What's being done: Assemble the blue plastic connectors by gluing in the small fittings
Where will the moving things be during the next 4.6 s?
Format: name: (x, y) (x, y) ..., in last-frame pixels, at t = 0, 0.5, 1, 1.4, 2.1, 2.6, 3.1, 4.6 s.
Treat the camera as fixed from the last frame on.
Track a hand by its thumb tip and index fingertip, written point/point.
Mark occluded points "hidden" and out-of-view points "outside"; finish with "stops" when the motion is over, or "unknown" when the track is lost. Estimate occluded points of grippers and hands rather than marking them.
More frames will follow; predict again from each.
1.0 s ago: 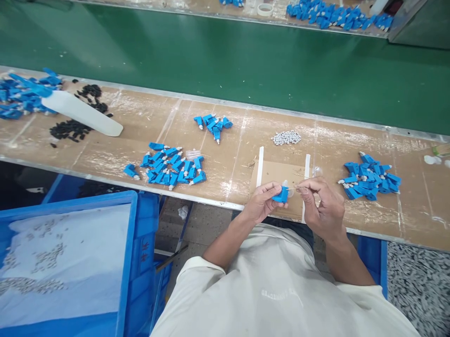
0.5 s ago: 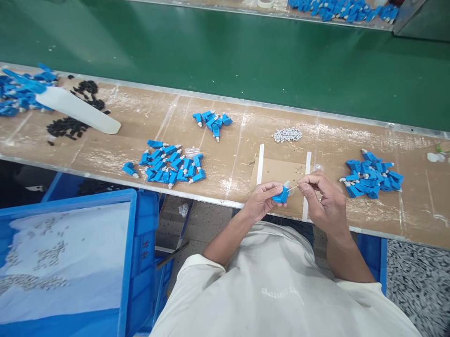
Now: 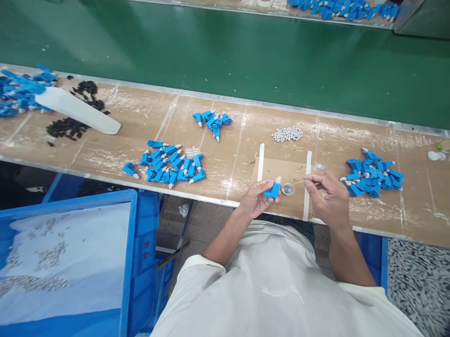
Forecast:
blue plastic connector with white tip: (273, 190) (266, 187) (267, 187) (268, 188) (279, 181) (279, 185) (281, 190) (287, 200)
thin glue applicator stick: (300, 181) (301, 150) hidden hidden hidden hidden (294, 179) hidden
small white fitting: hidden hidden hidden hidden (295, 177) (289, 182) (289, 185) hidden
left hand: (277, 180)/(276, 186) (269, 177)/(268, 182) (268, 179)/(269, 184) (271, 178)/(270, 183) (282, 173)/(280, 176) (283, 176)/(280, 182) (283, 180)/(281, 187) (291, 193)/(286, 199)
right hand: (306, 181)/(301, 181) (299, 154)/(295, 154) (281, 141)/(278, 146) (280, 148)/(281, 150) (295, 175)/(297, 174) (292, 180)/(291, 180) (291, 184)/(288, 186) (296, 197)/(283, 188)

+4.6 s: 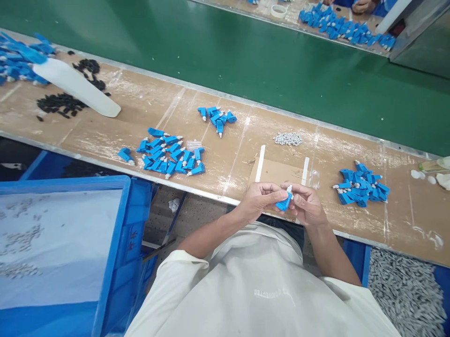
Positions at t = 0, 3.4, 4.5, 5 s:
blue plastic connector with white tip: hidden hidden (356, 200) (328, 197)
left hand: (291, 193)/(284, 199) (206, 116)/(206, 116) (325, 210)/(327, 198) (331, 206)/(340, 193)

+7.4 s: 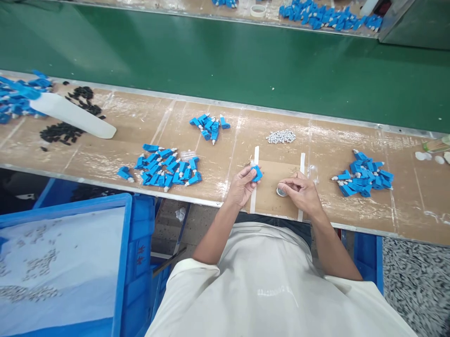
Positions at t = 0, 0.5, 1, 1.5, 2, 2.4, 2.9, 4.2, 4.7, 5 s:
blue plastic connector with white tip: (257, 173) (256, 174) (255, 176) (276, 192) (275, 193) (275, 193) (275, 195) (258, 187) stops
thin glue applicator stick: (283, 186) (287, 188) (288, 188) (297, 186) (291, 188) (289, 188) (289, 187) (289, 144) hidden hidden
left hand: (260, 170)/(258, 168) (259, 170)/(256, 168) (257, 170)/(258, 171) (275, 186)/(274, 193) (277, 187)/(274, 194) (277, 187)/(273, 194) (278, 188)/(277, 193) (259, 182)/(258, 183) stops
right hand: (279, 184)/(277, 186) (287, 187)/(284, 186) (291, 182)/(292, 186) (306, 178)/(305, 181) (298, 186)/(293, 187) (294, 187)/(289, 187) (295, 185)/(292, 185) (287, 148)/(283, 149) (279, 144)/(277, 149) (280, 148)/(282, 150)

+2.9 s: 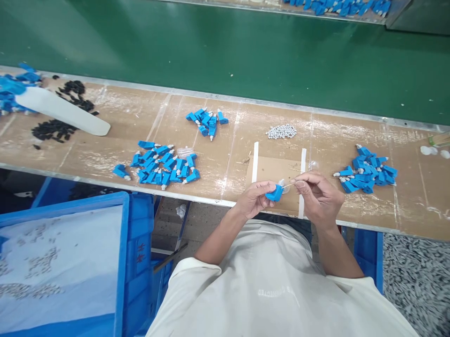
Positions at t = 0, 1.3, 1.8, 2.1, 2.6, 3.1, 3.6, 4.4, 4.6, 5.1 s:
blue plastic connector with white tip: (276, 193) (258, 185) (258, 186) (258, 185) (269, 185) (276, 187) stops
thin glue applicator stick: (290, 184) (291, 139) hidden hidden hidden hidden hidden hidden hidden hidden
small white fitting: hidden hidden hidden (286, 137) (290, 180) (287, 188) (285, 190) hidden hidden hidden
left hand: (278, 185)/(277, 190) (259, 179)/(258, 180) (257, 178)/(259, 182) (258, 179)/(258, 181) (270, 179)/(268, 179) (275, 180)/(273, 183) (278, 183)/(277, 183) (273, 185)/(275, 182) stops
right hand: (297, 182)/(293, 182) (288, 144)/(284, 145) (279, 139)/(278, 145) (281, 143)/(283, 146) (292, 179)/(288, 176) (289, 183)/(287, 179) (285, 186)/(285, 183) (279, 185)/(279, 185) stops

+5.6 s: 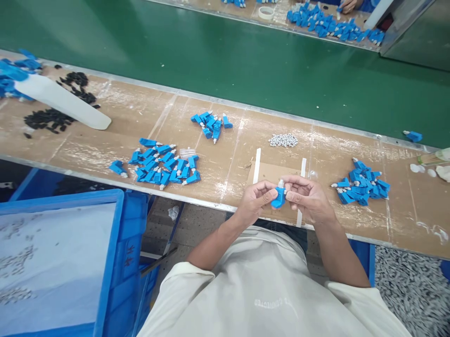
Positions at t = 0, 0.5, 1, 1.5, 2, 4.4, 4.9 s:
blue plastic connector with white tip: (279, 196) (285, 202) (222, 140) hidden hidden hidden hidden
blue plastic connector with white tip: hidden hidden hidden hidden hidden (268, 179) (257, 183)
thin glue applicator stick: hidden hidden (311, 219) (332, 180) (326, 176) hidden (289, 190)
left hand: (278, 190)/(277, 193) (287, 197)/(282, 201) (225, 135)/(222, 140) (191, 114)/(191, 120) (253, 176)/(250, 178) (273, 179)/(275, 176) (258, 178)/(257, 176)
right hand: (285, 195)/(282, 184) (291, 199)/(285, 196) (314, 197)/(297, 185) (331, 186)/(322, 182) (329, 179)/(322, 179) (322, 186)/(318, 177) (287, 191)/(284, 186)

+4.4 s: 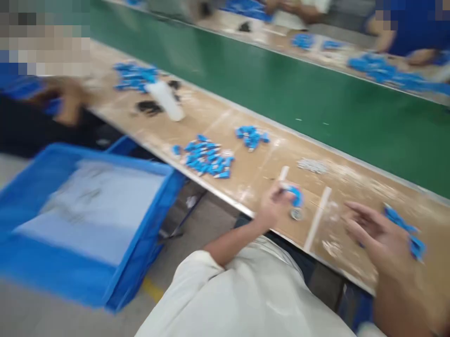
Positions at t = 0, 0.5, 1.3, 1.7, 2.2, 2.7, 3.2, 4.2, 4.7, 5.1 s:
blue plastic connector with white tip: (295, 196) (281, 198) (280, 197) (282, 200) (297, 217) (299, 221) (298, 223) (284, 214) (280, 206) (282, 204)
thin glue applicator stick: hidden (309, 216) (308, 217) (308, 217) (324, 218) (318, 220) (316, 219) (311, 215) (324, 179) hidden
left hand: (300, 196)/(301, 196) (284, 194)/(281, 193) (283, 192)/(282, 191) (284, 195)/(285, 194) (300, 212)/(300, 214) (304, 215)/(304, 220) (302, 216)/(303, 219) (290, 206)/(289, 209) (282, 201)/(282, 200) (282, 199)/(283, 199)
right hand: (346, 222)/(344, 213) (307, 216)/(304, 212) (312, 216)/(303, 216) (311, 215)/(307, 221) (336, 215)/(330, 217) (327, 224)/(323, 218) (322, 221)/(315, 219) (316, 214)/(309, 213) (323, 183)/(318, 181) (307, 170)/(302, 174)

